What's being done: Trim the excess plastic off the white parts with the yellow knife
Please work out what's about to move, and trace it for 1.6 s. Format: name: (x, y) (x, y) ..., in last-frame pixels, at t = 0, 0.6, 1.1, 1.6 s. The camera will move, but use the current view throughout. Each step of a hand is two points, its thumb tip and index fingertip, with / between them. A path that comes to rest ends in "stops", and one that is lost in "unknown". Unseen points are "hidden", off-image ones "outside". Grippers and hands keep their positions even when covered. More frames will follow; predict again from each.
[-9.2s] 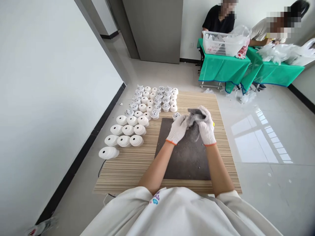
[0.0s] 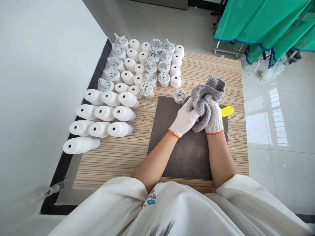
left hand: (202, 107)/(202, 104) (197, 101)/(198, 103) (196, 104)/(198, 102) (199, 104)/(199, 107)
right hand: (206, 92)/(202, 93) (206, 92)/(201, 98) (209, 92)/(201, 98) (210, 90)/(199, 102)

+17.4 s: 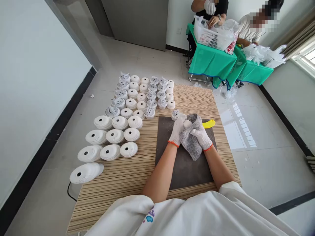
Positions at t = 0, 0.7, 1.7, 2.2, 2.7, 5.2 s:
grey cloth: (192, 136) (202, 130) (202, 127) stops
white rounded plastic shell: (188, 124) hidden (198, 137) (164, 122) (199, 127) (185, 143)
round white plastic base with grey insert: (176, 114) (176, 114) (176, 114) (176, 114) hidden (177, 138)
right hand: (189, 128)/(187, 124) (192, 121)/(193, 117) unknown

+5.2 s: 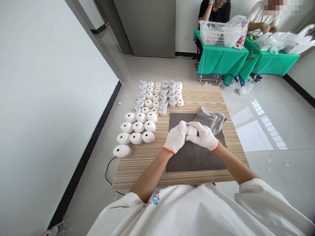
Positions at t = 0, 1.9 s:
white rounded plastic shell: (192, 132) (136, 154)
left hand: (185, 129)/(185, 130) (102, 150)/(109, 141)
right hand: (185, 136)/(186, 126) (128, 164)/(135, 143)

